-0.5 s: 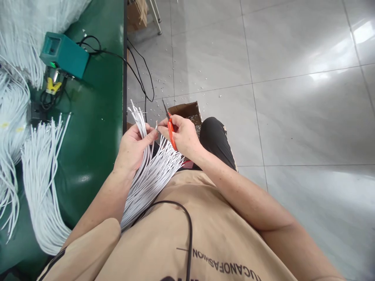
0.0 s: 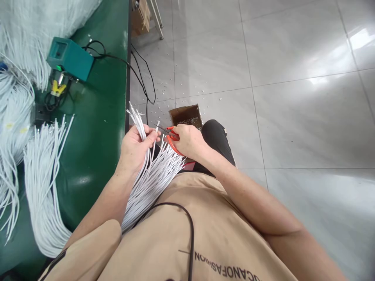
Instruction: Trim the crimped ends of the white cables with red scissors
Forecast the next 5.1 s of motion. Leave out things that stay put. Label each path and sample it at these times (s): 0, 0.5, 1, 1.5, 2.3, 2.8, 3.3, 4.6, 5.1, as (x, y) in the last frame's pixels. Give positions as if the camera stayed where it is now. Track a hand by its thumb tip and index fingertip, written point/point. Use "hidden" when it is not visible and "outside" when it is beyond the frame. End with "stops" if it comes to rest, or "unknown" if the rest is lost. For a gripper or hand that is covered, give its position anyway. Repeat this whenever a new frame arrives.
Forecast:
red-handled scissors: (170, 135) (170, 135) (178, 131) (178, 124) (178, 121) (170, 118) (175, 118) (168, 133) (175, 122)
left hand: (160, 134)/(150, 131) (160, 135)/(151, 131) (160, 135)/(150, 135) (163, 136)/(152, 137) (155, 127)/(155, 129) (161, 131)/(156, 129) (160, 131)/(149, 129) (156, 132)/(144, 133) (160, 133)/(148, 133)
right hand: (169, 137)/(175, 142) (170, 137)/(178, 141) (168, 132)/(171, 135) (161, 126)/(166, 132) (165, 119)/(164, 119) (162, 119)/(160, 120) (156, 123)/(156, 125) (171, 135)/(176, 140) (162, 129)/(159, 126)

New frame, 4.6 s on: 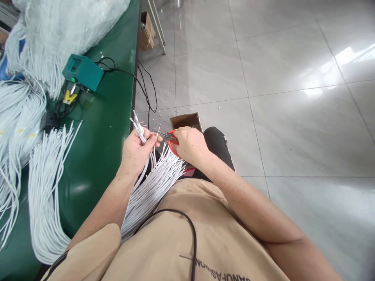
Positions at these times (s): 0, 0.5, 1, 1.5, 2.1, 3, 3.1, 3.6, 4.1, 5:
red-handled scissors: (170, 138) (177, 128) (178, 129) (176, 132) (172, 127) (169, 135) (168, 136) (169, 139) (175, 128) (176, 133)
right hand: (173, 141)/(177, 144) (165, 134)/(161, 131) (165, 132)/(162, 131) (164, 136)/(163, 136) (159, 128)/(161, 128) (167, 138)/(174, 142) (169, 139)/(176, 142) (169, 141)/(177, 146) (163, 134)/(162, 134) (162, 130)/(163, 137)

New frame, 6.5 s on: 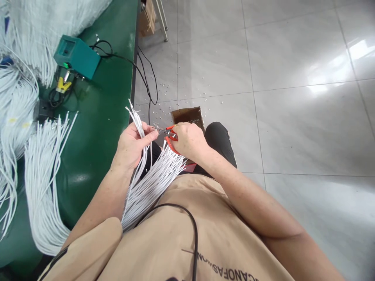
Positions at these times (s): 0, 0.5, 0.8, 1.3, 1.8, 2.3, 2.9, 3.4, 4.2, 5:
red-handled scissors: (169, 134) (170, 137) (171, 138) (177, 126) (180, 128) (178, 131) (175, 129) (172, 134) (174, 127) (172, 121)
left hand: (159, 134)/(149, 130) (157, 132)/(150, 131) (157, 132)/(151, 133) (162, 133)/(153, 135) (164, 135)/(151, 134) (164, 136)/(152, 136) (156, 131)/(154, 120) (162, 136)/(159, 124) (162, 137)/(157, 120) (157, 132)/(143, 132)
right hand: (169, 136)/(175, 140) (168, 139)/(177, 144) (168, 141)/(178, 147) (161, 132)/(160, 132) (162, 129)/(169, 134) (166, 133)/(170, 136) (168, 127)/(171, 134) (176, 135)/(178, 138) (158, 131)/(161, 133) (155, 120)/(159, 126)

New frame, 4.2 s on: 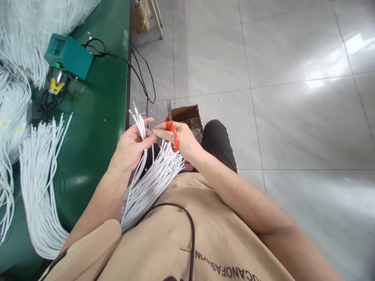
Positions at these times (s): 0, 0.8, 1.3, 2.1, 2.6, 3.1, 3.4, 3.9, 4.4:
red-handled scissors: (171, 126) (168, 120) (168, 127) (165, 133) (170, 124) (173, 121) (172, 124) (169, 125) (158, 119)
left hand: (158, 137)/(153, 119) (153, 132)/(139, 132) (152, 130)/(138, 132) (152, 132)/(141, 132) (153, 131)/(143, 134) (157, 135)/(147, 133) (158, 134)/(147, 132) (156, 132)/(149, 129) (151, 128)/(144, 125)
right hand: (153, 131)/(157, 133) (150, 120)/(155, 126) (157, 127)/(164, 133) (165, 135)/(171, 139) (160, 126)/(158, 127) (156, 127)/(154, 128) (155, 130)/(158, 131) (153, 125)/(155, 127) (149, 119)/(152, 125)

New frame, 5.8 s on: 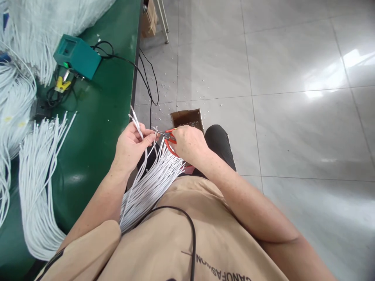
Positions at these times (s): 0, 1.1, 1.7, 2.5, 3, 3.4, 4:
red-handled scissors: (168, 137) (174, 128) (176, 129) (178, 122) (168, 116) (173, 121) (166, 132)
left hand: (157, 136)/(146, 132) (164, 139)/(151, 134) (163, 139)/(151, 135) (154, 130)/(157, 129) (153, 128)/(154, 127) (155, 131)/(153, 122) (155, 133)/(152, 129)
right hand: (169, 140)/(175, 144) (164, 135)/(159, 133) (162, 133)/(164, 136) (165, 118)/(164, 120) (153, 117)/(158, 123) (157, 118)/(164, 129) (163, 135)/(171, 138)

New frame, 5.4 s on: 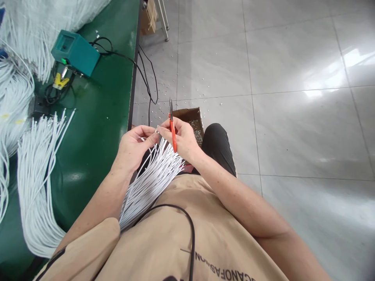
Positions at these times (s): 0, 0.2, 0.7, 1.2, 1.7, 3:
red-handled scissors: (172, 126) (163, 139) (178, 122) (168, 123) (165, 135) (174, 125)
left hand: (162, 134)/(158, 133) (158, 134)/(151, 131) (155, 132)/(149, 126) (157, 134)/(150, 125) (157, 134)/(153, 128) (158, 133)/(159, 134)
right hand: (159, 129)/(162, 132) (155, 136)/(161, 141) (167, 118)/(164, 116) (147, 127)/(154, 131) (163, 136)/(169, 140) (159, 129)/(157, 128)

